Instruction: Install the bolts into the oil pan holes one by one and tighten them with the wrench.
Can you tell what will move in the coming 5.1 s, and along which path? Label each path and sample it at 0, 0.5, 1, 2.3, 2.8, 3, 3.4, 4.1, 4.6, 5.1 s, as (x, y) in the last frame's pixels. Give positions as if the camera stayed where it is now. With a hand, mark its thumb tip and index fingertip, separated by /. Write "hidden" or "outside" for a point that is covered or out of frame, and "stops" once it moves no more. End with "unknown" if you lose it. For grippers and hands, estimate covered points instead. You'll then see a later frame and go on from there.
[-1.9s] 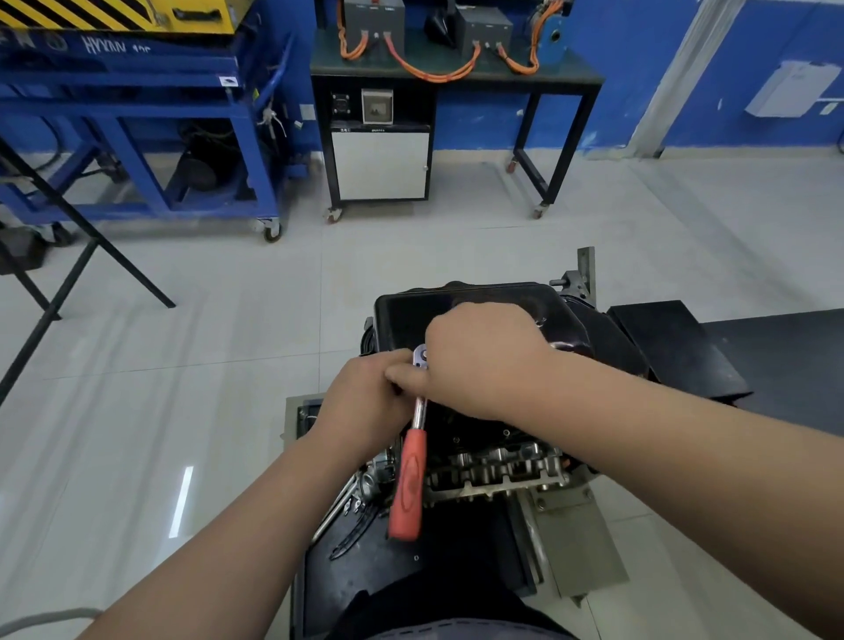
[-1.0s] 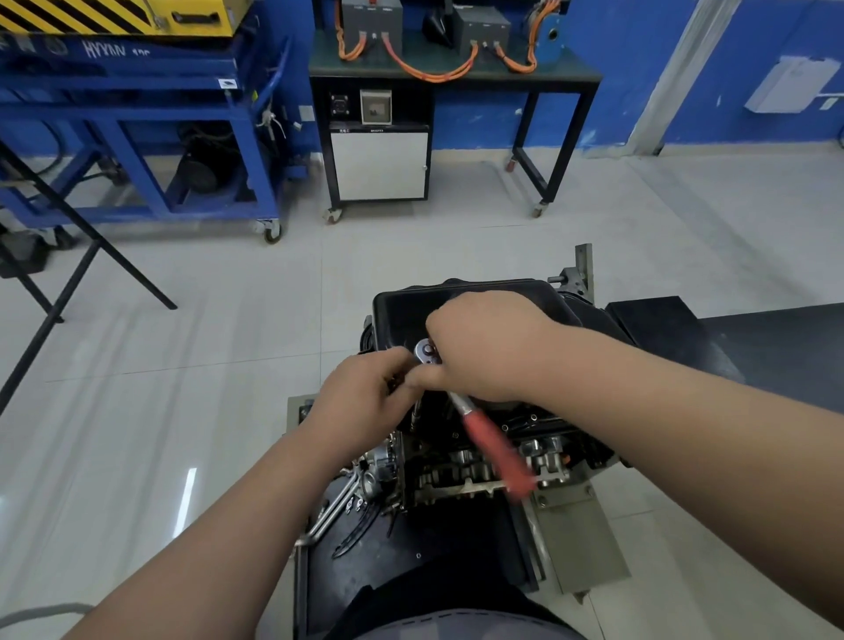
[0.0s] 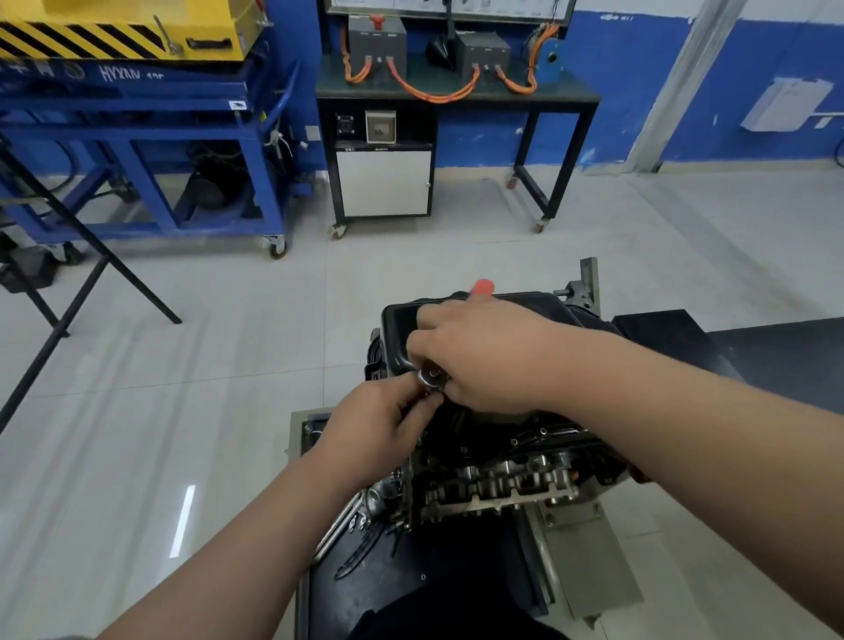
red-handled ratchet wrench: (434, 377) (423, 366) (485, 428) (454, 437) (443, 438) (438, 373) (440, 376) (463, 431) (439, 371) (440, 374)
right hand: (427, 377)/(419, 357) (408, 375)/(438, 361) (408, 377)/(449, 370) (417, 372)/(470, 368) (415, 381)/(464, 380) (437, 375)/(426, 356) (436, 378)/(428, 358) (418, 378)/(460, 377) (425, 373)/(450, 367) (432, 376)/(431, 360)

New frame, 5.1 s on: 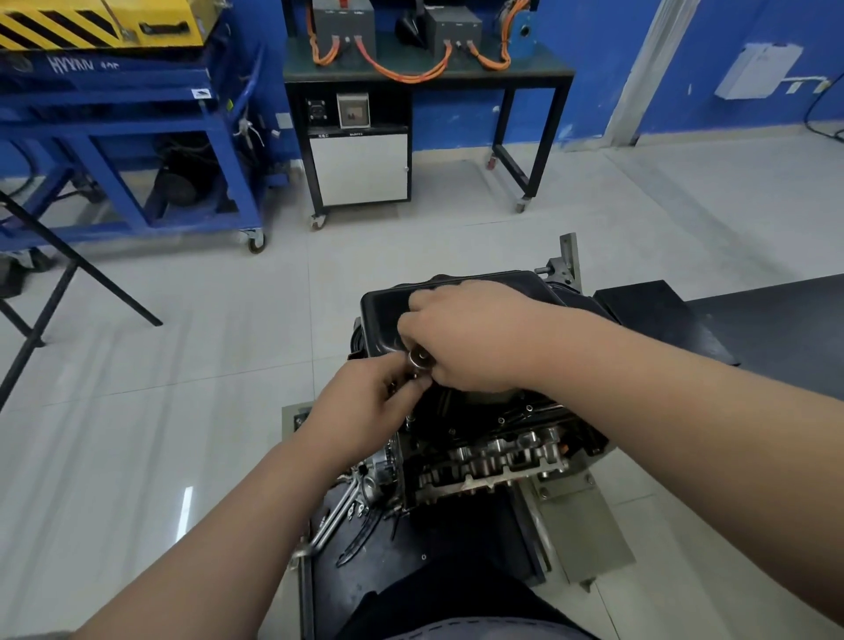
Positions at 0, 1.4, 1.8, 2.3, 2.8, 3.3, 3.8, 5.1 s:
red-handled ratchet wrench: (421, 358) (415, 358) (411, 364) (409, 369) (439, 320) (626, 234) (753, 194) (744, 205)
handful of small bolts: hidden hidden hidden hidden (365, 404) (474, 308) (585, 274) (582, 280)
left hand: (426, 378)/(408, 396) (421, 379)/(407, 399) (428, 380)/(415, 402) (411, 396)/(424, 402) (382, 381)/(386, 367) (481, 290)/(490, 277) (583, 257)/(597, 249) (589, 269)/(594, 263)
right hand: (413, 360)/(411, 344) (408, 364)/(412, 345) (409, 365)/(402, 346) (404, 365)/(437, 365) (421, 314)/(420, 311) (631, 217)/(637, 219) (759, 179)/(765, 184) (747, 193)/(755, 195)

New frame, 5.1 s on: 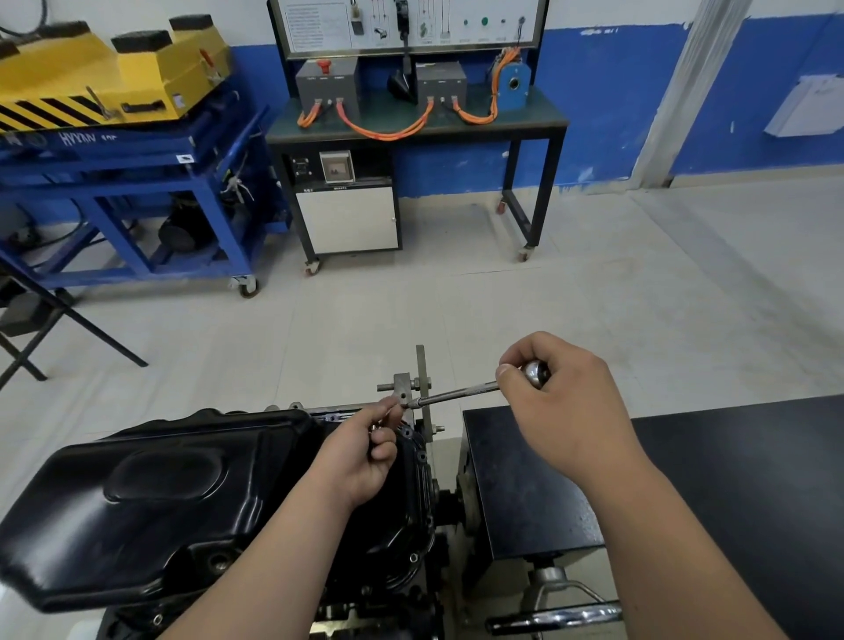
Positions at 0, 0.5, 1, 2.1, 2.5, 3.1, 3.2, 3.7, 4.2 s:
red-handled ratchet wrench: (491, 387) (489, 393) (475, 406) (434, 438) (442, 438) (422, 363) (419, 359) (407, 364) (398, 372)
small silver bolt: hidden (395, 412) (394, 419) (386, 426) (394, 410) (402, 419) (409, 423) (408, 429) (399, 430)
left hand: (391, 411)/(399, 403) (396, 416)/(408, 404) (397, 409)/(402, 408) (386, 415)/(399, 412) (387, 397)/(399, 400) (396, 418)/(398, 428) (405, 425)/(402, 430) (399, 429)/(397, 426) (392, 402)/(389, 409)
right hand: (504, 367)/(500, 377) (503, 372)/(499, 383) (487, 385)/(484, 397) (443, 416)/(442, 420) (453, 423)/(454, 428) (407, 341)/(401, 340) (406, 341)/(400, 339) (393, 348)/(390, 349) (397, 362)/(373, 351)

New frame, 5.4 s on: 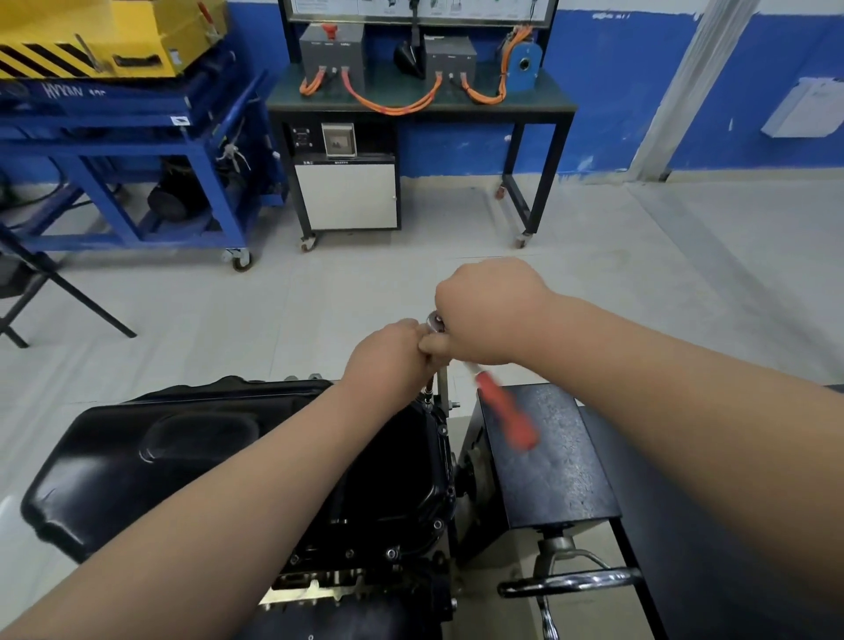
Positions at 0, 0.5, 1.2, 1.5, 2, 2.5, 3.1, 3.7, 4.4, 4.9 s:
red-handled ratchet wrench: (475, 371) (447, 375) (509, 357) (447, 323) (482, 369) (483, 371) (499, 368) (448, 339) (467, 377) (452, 327)
left hand: (441, 339)/(419, 359) (435, 347)/(421, 350) (454, 348)/(422, 364) (446, 355)/(421, 365) (455, 352)/(423, 364) (439, 353)/(420, 368) (448, 356)/(425, 370) (441, 360)/(417, 378) (437, 350)/(421, 357) (441, 361)/(422, 364)
right hand: (421, 324)/(465, 324) (426, 325)/(472, 327) (431, 329)/(470, 326) (441, 335)/(445, 319) (428, 330)/(476, 321) (422, 341)/(461, 331) (426, 336)/(464, 330) (444, 348)/(454, 336) (426, 329)/(464, 330) (452, 330)/(447, 319)

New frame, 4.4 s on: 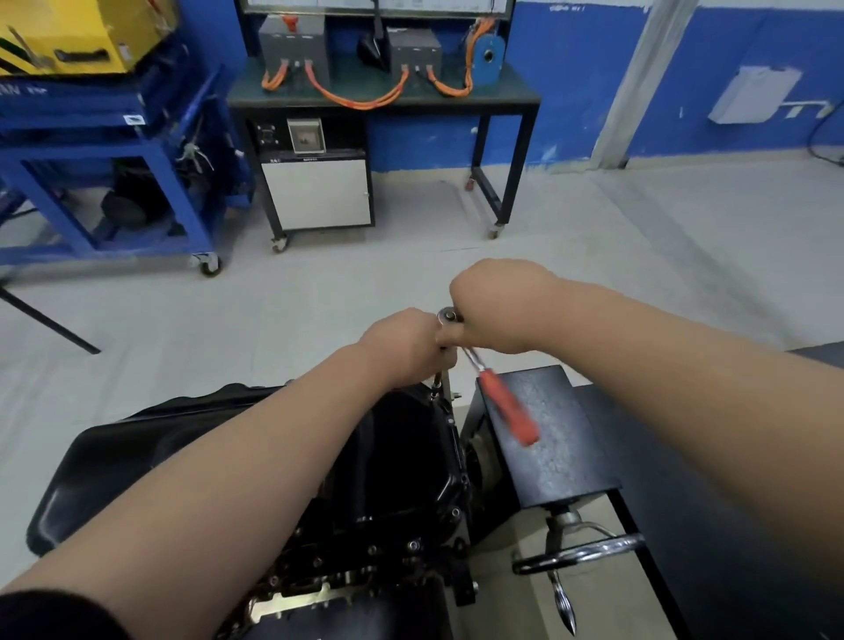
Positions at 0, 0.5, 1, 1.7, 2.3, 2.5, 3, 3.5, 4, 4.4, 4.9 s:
red-handled ratchet wrench: (479, 366) (461, 318) (489, 361) (509, 348) (453, 317) (464, 369) (459, 316) (518, 353) (450, 316) (454, 322) (450, 317)
right hand: (438, 322)/(476, 320) (463, 321)/(456, 310) (441, 316)/(439, 284) (441, 311)/(441, 282) (446, 325)/(421, 294) (430, 319)/(436, 294) (446, 324)/(429, 293) (441, 318)/(441, 294) (434, 323)/(474, 324) (451, 322)/(455, 321) (437, 315)/(478, 319)

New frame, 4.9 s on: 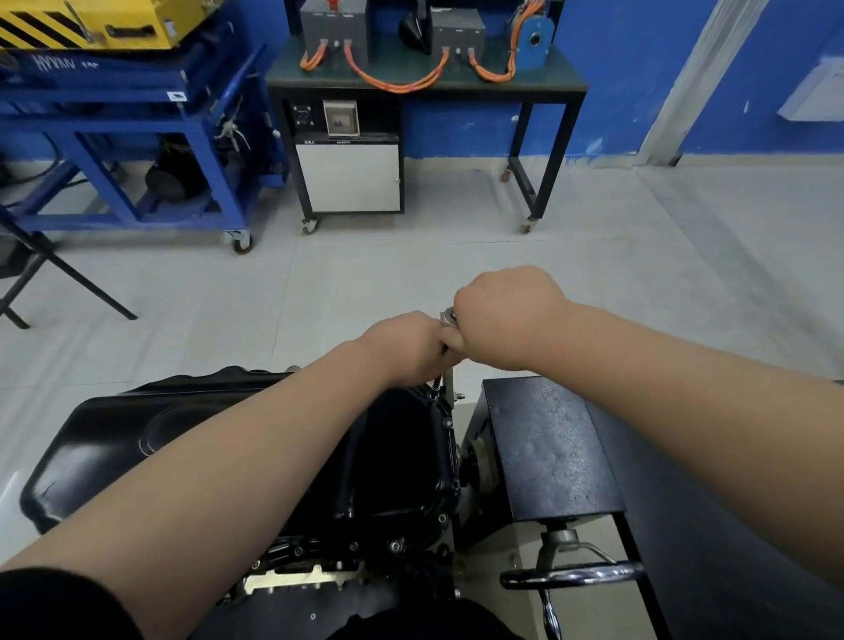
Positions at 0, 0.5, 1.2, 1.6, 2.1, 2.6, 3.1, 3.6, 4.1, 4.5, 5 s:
red-handled ratchet wrench: (451, 318) (448, 333) (441, 306) (446, 286) (461, 294) (479, 300) (470, 290) (464, 296) (456, 282) (432, 305) (404, 323)
small silver bolt: hidden hidden (388, 334) (377, 326) (372, 326) (377, 326) (359, 316) (363, 322) (364, 316) (402, 354) (397, 375)
left hand: (457, 340)/(430, 357) (434, 363)/(405, 370) (389, 330)/(388, 336) (381, 316)/(376, 328) (379, 313)/(367, 328) (382, 313)/(376, 327) (365, 306)/(362, 319) (368, 308)/(363, 323) (366, 301)/(362, 315) (405, 351)/(416, 359) (388, 377)/(388, 383)
right hand: (436, 316)/(478, 324) (435, 326)/(461, 328) (453, 282)/(452, 289) (467, 270)/(461, 277) (491, 279)/(478, 284) (504, 291)/(489, 300) (494, 284)/(481, 289) (484, 286)/(481, 292) (470, 266)/(468, 276) (434, 276)/(430, 279) (402, 289)/(405, 295)

